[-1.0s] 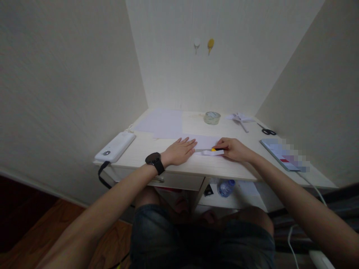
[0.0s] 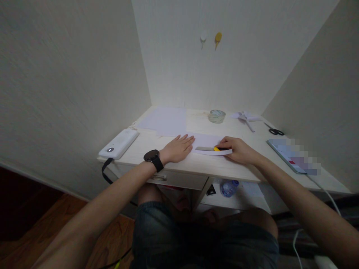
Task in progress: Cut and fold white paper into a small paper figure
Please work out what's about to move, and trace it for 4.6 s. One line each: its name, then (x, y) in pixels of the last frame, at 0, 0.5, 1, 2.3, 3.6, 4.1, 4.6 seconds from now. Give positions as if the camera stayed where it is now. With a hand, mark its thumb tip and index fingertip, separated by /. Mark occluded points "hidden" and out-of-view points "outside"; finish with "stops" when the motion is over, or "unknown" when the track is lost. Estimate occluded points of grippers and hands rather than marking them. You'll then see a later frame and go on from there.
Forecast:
left hand: (192, 148)/(195, 140) (191, 147)/(194, 139) (191, 147)/(194, 139) (192, 151)/(191, 151) (191, 149)/(192, 140) (192, 148)/(193, 140) unknown
right hand: (222, 152)/(212, 151) (215, 156)/(208, 153) (215, 158)/(209, 155) (218, 155)/(212, 152) (218, 151)/(208, 150) (223, 150)/(212, 149) (227, 151)/(216, 150)

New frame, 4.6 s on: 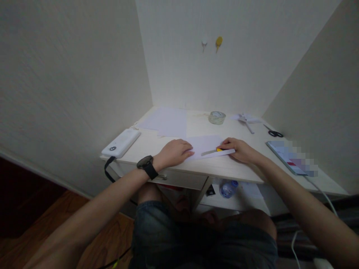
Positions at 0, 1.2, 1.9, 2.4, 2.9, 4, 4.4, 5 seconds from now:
yellow and black utility knife: (220, 149) (230, 147) (226, 152) (222, 156) (219, 158) (224, 158) stops
white paper sheet: hidden (204, 146) (215, 148) (210, 151) stops
right hand: (226, 152)/(216, 150) (230, 149)/(225, 148) (228, 155)/(220, 153) (223, 158)/(216, 156) (221, 160)/(213, 157) (226, 159)/(219, 157) stops

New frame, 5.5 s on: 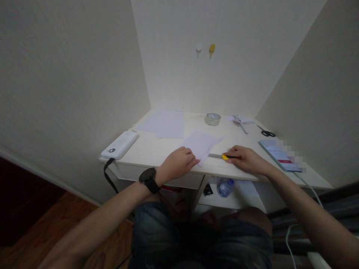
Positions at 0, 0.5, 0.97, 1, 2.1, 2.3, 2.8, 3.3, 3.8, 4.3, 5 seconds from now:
yellow and black utility knife: (227, 157) (222, 157) (220, 159) (220, 159) (217, 159) (216, 160) (216, 160) (216, 161) (215, 158) (218, 159) (246, 151)
left hand: (198, 163)/(193, 163) (206, 150)/(211, 145) (206, 151)/(210, 145) (206, 151)/(210, 146) (201, 152)/(202, 149) (205, 155)/(203, 147) (205, 158)/(203, 147) (205, 158)/(204, 147) (204, 153)/(203, 144) (205, 158)/(204, 146) (197, 139)/(198, 135)
right hand: (228, 159)/(222, 156) (222, 159)/(217, 156) (221, 160)/(214, 158) (221, 160)/(214, 157) (218, 161)/(211, 159) (217, 162)/(210, 160) (217, 161)/(209, 160) (218, 162)/(210, 160) (215, 159)/(209, 157) (219, 160)/(212, 159) (239, 148)/(241, 151)

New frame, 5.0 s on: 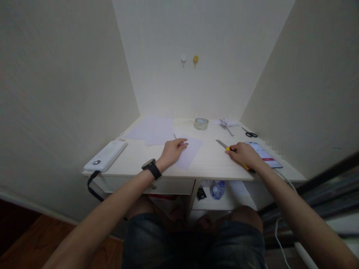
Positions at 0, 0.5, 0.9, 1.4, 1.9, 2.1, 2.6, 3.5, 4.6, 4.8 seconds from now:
white paper sheet: (186, 152) (186, 152) (186, 152) (186, 152) (181, 147) (179, 148) (190, 150) (200, 157) (205, 165) (205, 160)
thin white paper strip: (176, 138) (203, 145) (213, 145) (209, 133) (195, 129) (186, 124) stops
left hand: (187, 145)/(188, 141) (210, 152)/(210, 149) (212, 152)/(212, 154) (199, 141)/(200, 142) (193, 169)/(193, 159) (193, 168)/(192, 160) (185, 165)/(195, 163) (192, 167)/(192, 161) (191, 166)/(184, 151) (186, 160)/(182, 147)
right hand: (227, 150)/(230, 153) (205, 163)/(208, 135) (204, 150)/(206, 130) (210, 133)/(212, 137) (196, 129)/(198, 132) (186, 124)/(188, 126) (202, 131)/(200, 128) (214, 169)/(209, 159) (202, 157)/(204, 149) (204, 150)/(205, 149)

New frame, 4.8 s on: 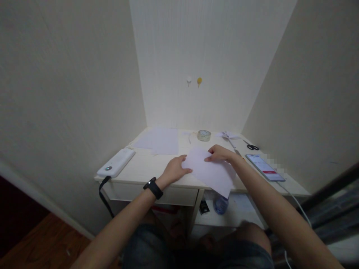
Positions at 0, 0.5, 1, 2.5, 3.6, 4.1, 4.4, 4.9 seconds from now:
white paper sheet: (209, 170) (204, 150) (204, 148) (204, 155) (192, 151) stops
left hand: (191, 169)/(187, 157) (187, 138)/(187, 139) (185, 139)/(184, 141) (187, 147)/(188, 146) (190, 142)/(185, 144) (193, 141)/(189, 136) (193, 141)/(193, 137) (192, 141)/(193, 138)
right hand: (207, 161)/(209, 160) (206, 146)/(205, 145) (208, 146)/(206, 144) (206, 151)/(204, 149) (199, 154)/(194, 148) (194, 146)/(196, 141) (197, 142)/(198, 142) (196, 143)/(197, 142)

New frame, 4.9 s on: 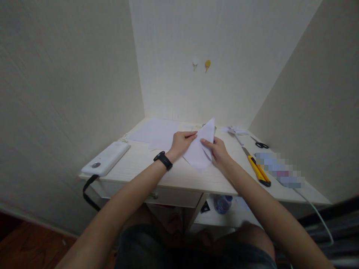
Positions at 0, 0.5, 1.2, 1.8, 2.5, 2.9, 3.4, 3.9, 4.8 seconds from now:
white paper sheet: (200, 147) (201, 143) (201, 147) (204, 145) (197, 139) (196, 141) (196, 145) (198, 145) (200, 145)
left hand: (196, 136)/(198, 132) (196, 134)/(197, 130) (196, 136)/(198, 132) (196, 136)/(196, 131) (189, 130)/(189, 127) (189, 130)/(189, 128) (191, 132)/(193, 131) (195, 135)/(195, 131) (198, 131)/(204, 128)
right hand: (202, 139)/(202, 137) (201, 124)/(204, 126) (206, 123)/(208, 128) (206, 124)/(205, 126) (197, 138)/(197, 131) (196, 140)/(195, 135) (197, 135)/(197, 134) (201, 126)/(202, 128) (209, 119)/(208, 121)

